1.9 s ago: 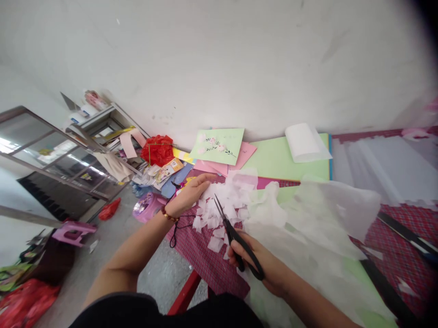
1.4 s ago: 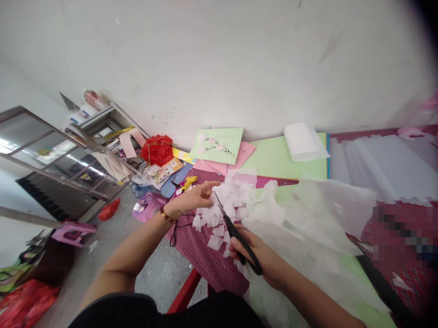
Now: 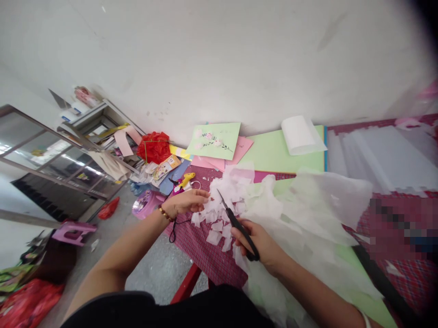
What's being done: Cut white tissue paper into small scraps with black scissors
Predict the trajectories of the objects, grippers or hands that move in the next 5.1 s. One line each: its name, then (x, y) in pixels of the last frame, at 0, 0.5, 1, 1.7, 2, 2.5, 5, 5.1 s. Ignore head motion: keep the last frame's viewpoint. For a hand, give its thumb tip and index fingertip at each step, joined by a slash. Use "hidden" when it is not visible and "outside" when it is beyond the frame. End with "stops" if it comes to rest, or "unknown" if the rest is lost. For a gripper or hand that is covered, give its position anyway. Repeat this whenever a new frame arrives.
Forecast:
black scissors: (236, 225) (234, 226) (234, 229) (233, 228) (232, 229) (235, 220) hidden (269, 247)
small white tissue scrap: (211, 197) (203, 190) (211, 198) (211, 197) (205, 193) (213, 193) hidden hidden
left hand: (210, 202)/(211, 200) (203, 191)/(200, 190) (213, 202)/(208, 204) (210, 201)/(206, 203) (203, 199)/(206, 194) (208, 200)/(210, 199) (233, 182)/(227, 184) (228, 187)/(223, 188)
right hand: (229, 227)/(230, 229) (228, 228)/(231, 233) (228, 230)/(229, 235) (229, 228)/(232, 240) (232, 229)/(229, 239) (241, 223)/(226, 228) unknown

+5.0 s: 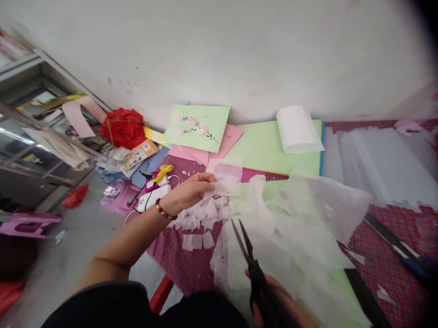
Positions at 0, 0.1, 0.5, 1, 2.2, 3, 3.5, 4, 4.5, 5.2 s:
black scissors: hidden (257, 274) (225, 309) (220, 295) (222, 276) (231, 267) (227, 256) (227, 261) (228, 255) (225, 267)
small white tissue piece: (219, 186) (213, 192) (190, 240) (191, 232) (203, 224) (200, 222) (191, 207) (204, 217) (196, 218) (199, 218)
left hand: (217, 190)/(210, 190) (210, 196)/(204, 196) (187, 246)/(180, 242) (186, 235)/(188, 237) (205, 223)/(197, 228) (200, 214)/(198, 234) (191, 205)/(186, 210) (209, 216)/(206, 220) (196, 224)/(191, 230) (205, 219)/(201, 226)

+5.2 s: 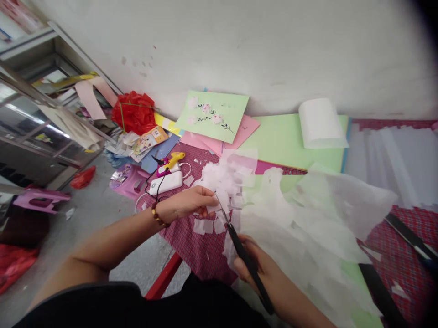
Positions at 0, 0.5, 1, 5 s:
white tissue sheet: (241, 161) (241, 161) (241, 161) (197, 177)
left hand: (222, 205)/(216, 210) (217, 213)/(210, 218) (215, 208)/(208, 214) (180, 160)/(182, 159)
right hand: (232, 258)/(227, 247) (229, 263)/(225, 245) (238, 252)/(231, 251) unknown

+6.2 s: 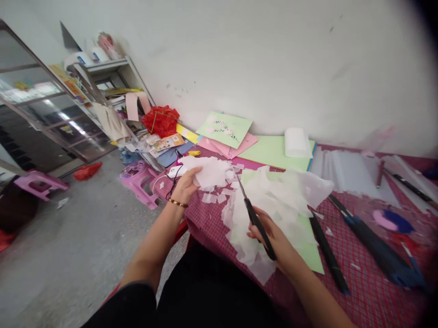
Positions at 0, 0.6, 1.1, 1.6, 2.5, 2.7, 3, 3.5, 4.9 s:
black scissors: (253, 216) (229, 190) (233, 186) (233, 187) (233, 190) (233, 189) (233, 184) (235, 187) (229, 193)
white tissue sheet: (208, 172) (205, 151) (211, 161) (207, 155) (209, 159) (210, 160) (212, 165) (216, 169) (209, 172)
left hand: (203, 170)/(204, 164) (199, 146)/(201, 142) (208, 161)/(207, 156) (207, 156)/(206, 151) (211, 160)/(209, 155) (212, 160)/(208, 154) (217, 165)/(213, 158) (220, 170)/(217, 165) (213, 169)/(213, 175)
right hand: (248, 224)/(247, 210) (221, 195)/(223, 189) (233, 190)/(227, 188) (236, 192)/(227, 193) (228, 191)/(228, 190) (228, 189)/(227, 189) (235, 183)/(229, 185) (228, 189)/(228, 184) (228, 200)/(224, 189)

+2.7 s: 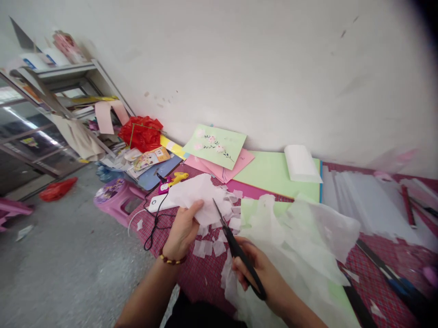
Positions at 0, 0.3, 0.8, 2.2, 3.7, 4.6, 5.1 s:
white tissue sheet: (201, 200) (204, 205) (210, 211) (200, 221) (199, 207) (201, 214) (200, 212)
left hand: (203, 201)/(198, 188) (211, 207)/(205, 194) (216, 215)/(210, 202) (205, 218)/(206, 225) (194, 201)/(198, 199) (196, 209)/(202, 205) (196, 207)/(202, 203)
right hand: (229, 257)/(227, 243) (241, 255)/(230, 241) (230, 255)/(228, 236) (231, 273)/(223, 243) (249, 257)/(232, 245) (233, 268)/(225, 247) (232, 265)/(225, 250)

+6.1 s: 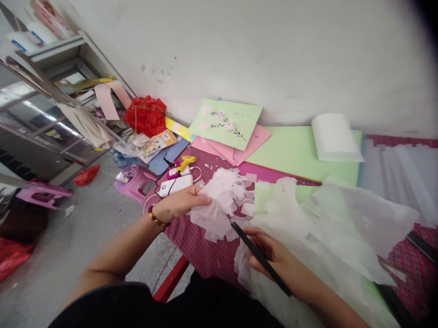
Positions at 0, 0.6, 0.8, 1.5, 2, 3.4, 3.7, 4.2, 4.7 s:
white tissue sheet: (214, 208) (215, 209) (218, 218) (219, 221) (199, 192) (217, 212) (218, 212) (218, 213) (220, 221)
left hand: (213, 203)/(213, 208) (216, 212)/(219, 211) (222, 218)/(227, 215) (210, 224)/(213, 220) (191, 190)/(195, 182) (215, 213)/(216, 209) (214, 210)/(216, 208) (213, 210)/(213, 213) (219, 213)/(216, 217)
right hand: (246, 260)/(237, 239) (249, 263)/(238, 238) (246, 260)/(237, 237) (241, 249)/(236, 235) (251, 262)/(238, 240) (239, 264)/(232, 242) (239, 258)/(234, 240) (240, 267)/(232, 240) (240, 257)/(235, 240)

